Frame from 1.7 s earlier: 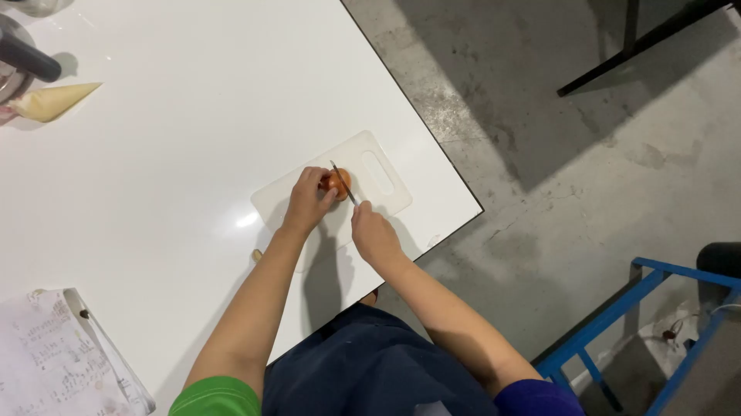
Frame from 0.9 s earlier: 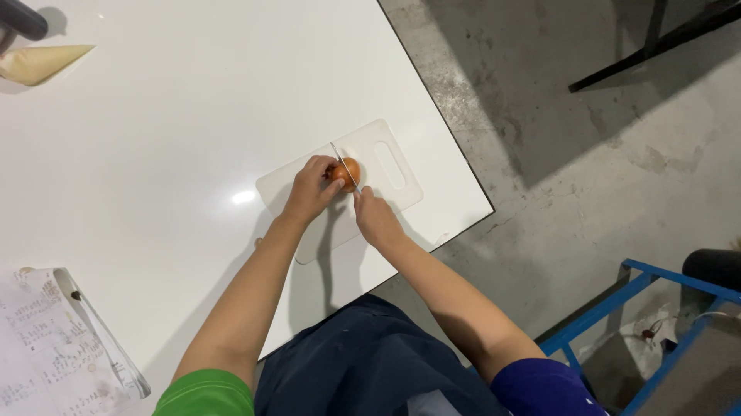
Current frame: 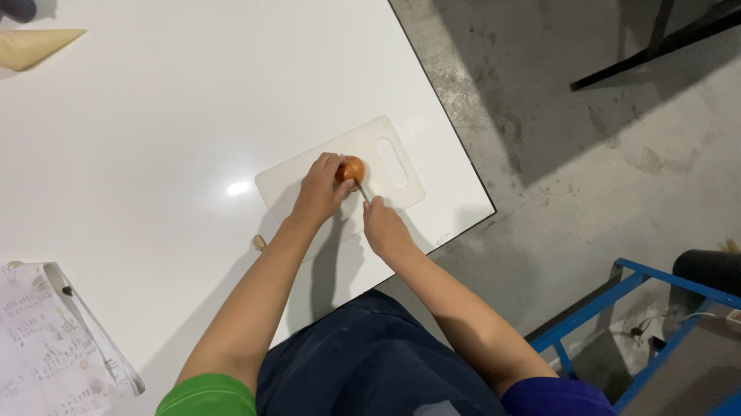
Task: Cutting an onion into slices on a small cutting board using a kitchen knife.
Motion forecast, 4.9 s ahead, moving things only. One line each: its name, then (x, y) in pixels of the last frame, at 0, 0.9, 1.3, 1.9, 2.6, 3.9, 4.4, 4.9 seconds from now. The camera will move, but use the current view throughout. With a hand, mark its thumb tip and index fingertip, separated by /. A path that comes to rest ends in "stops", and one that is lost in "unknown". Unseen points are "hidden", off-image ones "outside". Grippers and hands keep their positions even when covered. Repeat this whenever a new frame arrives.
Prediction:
small kitchen knife: (362, 193) (360, 193) (360, 194) (360, 195) (358, 196) (371, 145) (366, 141) (384, 157)
onion half: (357, 169) (354, 173) (355, 172) (358, 172) (358, 170) (363, 167) (363, 163) (375, 173)
onion half with ragged brown skin: (345, 173) (345, 177) (347, 177) (347, 176) (348, 174) (341, 170) (251, 127) (211, 121)
left hand: (351, 182)/(344, 161) (355, 179)/(347, 164) (355, 182)/(349, 169) (357, 186)/(353, 168) (356, 186)/(354, 170) (338, 187)/(335, 151) (268, 147)/(243, 111) (310, 161)/(305, 138)
right hand: (367, 203)/(376, 214) (365, 202)/(372, 203) (360, 202)/(371, 211) (358, 196)/(365, 206) (362, 202)/(371, 215) (357, 181)/(380, 152) (356, 182)/(374, 152) (367, 191)/(387, 163)

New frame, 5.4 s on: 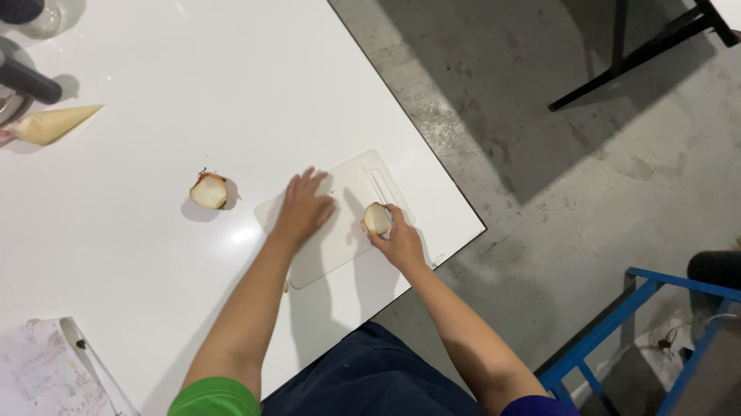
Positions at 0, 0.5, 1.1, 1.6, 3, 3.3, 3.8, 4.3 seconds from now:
small kitchen knife: (383, 200) (386, 200) (380, 203) (410, 232) (398, 237) (397, 237) (397, 237) (392, 228)
left hand: (322, 193)/(313, 172) (331, 203)/(329, 185) (342, 212)/(331, 181) (373, 238)/(367, 209) (377, 215)/(368, 205) stops
right hand: (369, 233)/(387, 205) (371, 237)/(390, 207) (360, 236)/(390, 215) (418, 248)/(413, 251) (404, 255)/(403, 259) (404, 255)/(404, 260) (400, 257)/(402, 262) (396, 245)/(397, 253)

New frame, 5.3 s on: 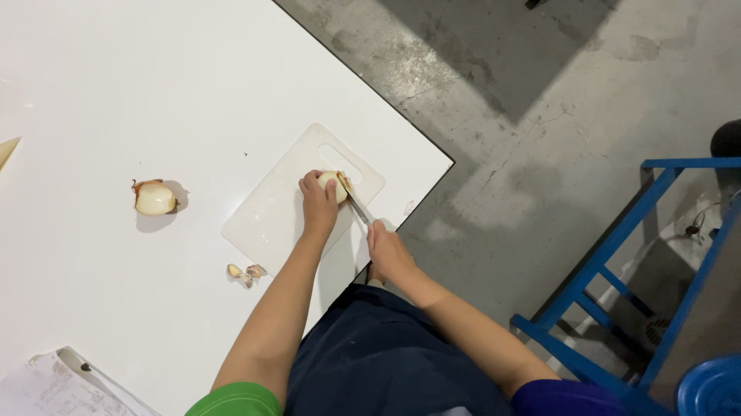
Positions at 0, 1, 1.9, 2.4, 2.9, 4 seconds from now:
small kitchen knife: (359, 208) (362, 209) (359, 217) (355, 230) (338, 243) (327, 250)
onion half: (332, 187) (313, 198) (307, 233) (307, 238) (314, 242) (311, 248)
left hand: (332, 182)/(320, 173) (298, 184)/(312, 180) (290, 233)/(301, 230) (309, 240)/(299, 241) (313, 243)/(299, 237) (311, 246)/(297, 247)
right hand: (369, 224)/(375, 230) (375, 219)/(381, 229) (372, 232)/(362, 237) (371, 245)/(365, 241) (360, 268)/(348, 238) (350, 282)/(334, 248)

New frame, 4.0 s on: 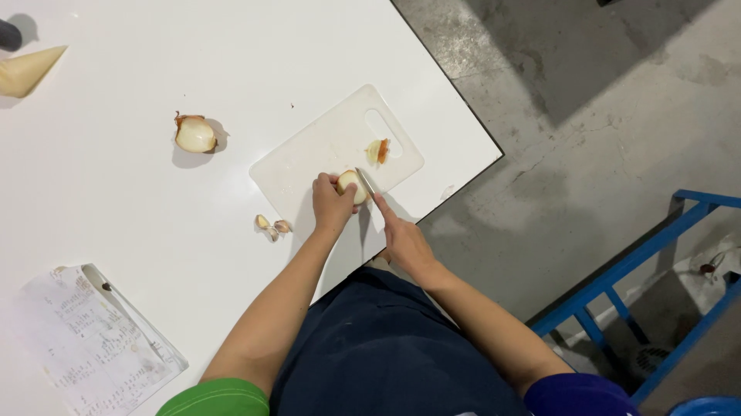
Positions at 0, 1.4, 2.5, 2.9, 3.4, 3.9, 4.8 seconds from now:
small kitchen knife: (372, 191) (390, 154) (288, 89) (309, 53) (323, 70) (308, 82) (277, 106)
onion half: (352, 187) (327, 170) (332, 189) (316, 180) (291, 124) (275, 112) (274, 114)
onion end piece: (379, 151) (379, 151) (304, 98) (305, 82) stops
left hand: (353, 185)/(338, 184) (321, 165)/(326, 158) (322, 192)/(322, 182) (308, 181)/(314, 170) (279, 121)/(293, 106) (276, 111)/(270, 105) (282, 117)/(268, 110)
right hand: (387, 227)/(379, 190) (394, 174)/(400, 165) (314, 111)/(303, 90) (323, 76)/(316, 61) (344, 84)/(333, 74) (336, 103)/(317, 90) (304, 110)/(282, 92)

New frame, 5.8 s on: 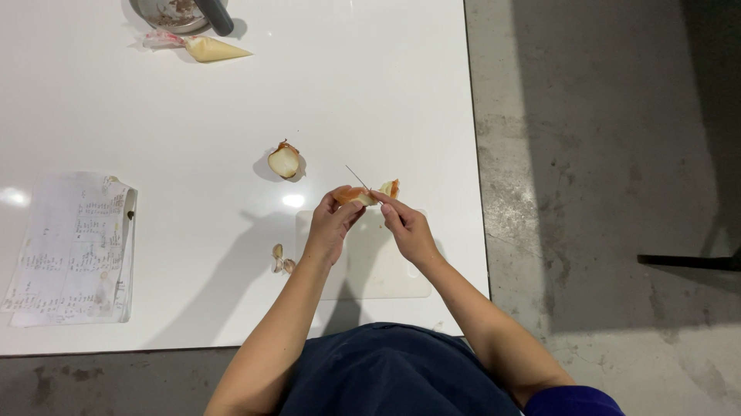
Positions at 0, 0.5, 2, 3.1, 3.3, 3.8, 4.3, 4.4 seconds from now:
small kitchen knife: (367, 188) (378, 183) (389, 179) (358, 201) (357, 202) (359, 200) (371, 175) (377, 173)
orange onion skin: hidden (372, 188) (393, 191) (391, 162) stops
right hand: (385, 207)/(374, 195) (390, 197)/(380, 188) (398, 188)/(390, 182) (368, 211)/(365, 177) (369, 214)/(360, 187) (369, 213)/(359, 194) (381, 194)/(371, 179) (386, 189)/(377, 176)

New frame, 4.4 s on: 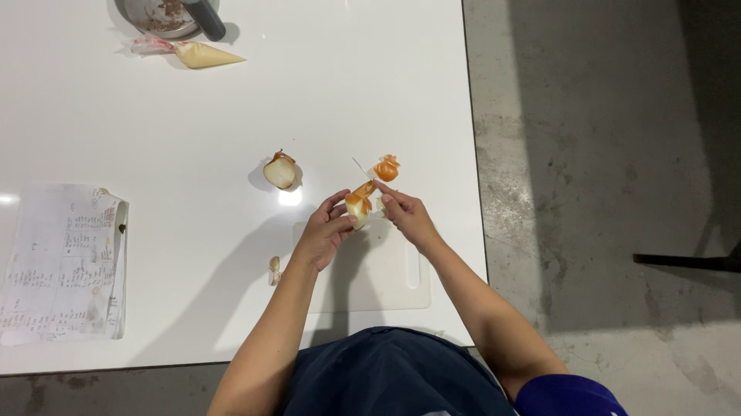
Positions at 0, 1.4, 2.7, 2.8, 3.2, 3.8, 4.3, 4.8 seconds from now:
small kitchen knife: (372, 179) (368, 193) (373, 179) (380, 178) (394, 174) (400, 175) (409, 187) (365, 205)
onion half: (357, 209) (344, 208) (353, 216) (352, 217) (344, 212) (343, 211) (342, 210) (347, 206)
left hand: (354, 217)/(350, 194) (339, 208)/(340, 196) (348, 216)/(353, 202) (347, 216)/(353, 201) (340, 211)/(345, 199) (338, 210)/(343, 199) (336, 206)/(341, 199) (343, 209)/(340, 193)
right hand: (381, 196)/(372, 183) (386, 198)/(397, 170) (382, 195)/(373, 184) (386, 192)/(377, 182) (400, 179)/(394, 183) (408, 191)/(401, 186) (417, 191)/(410, 187) (386, 210)/(389, 186)

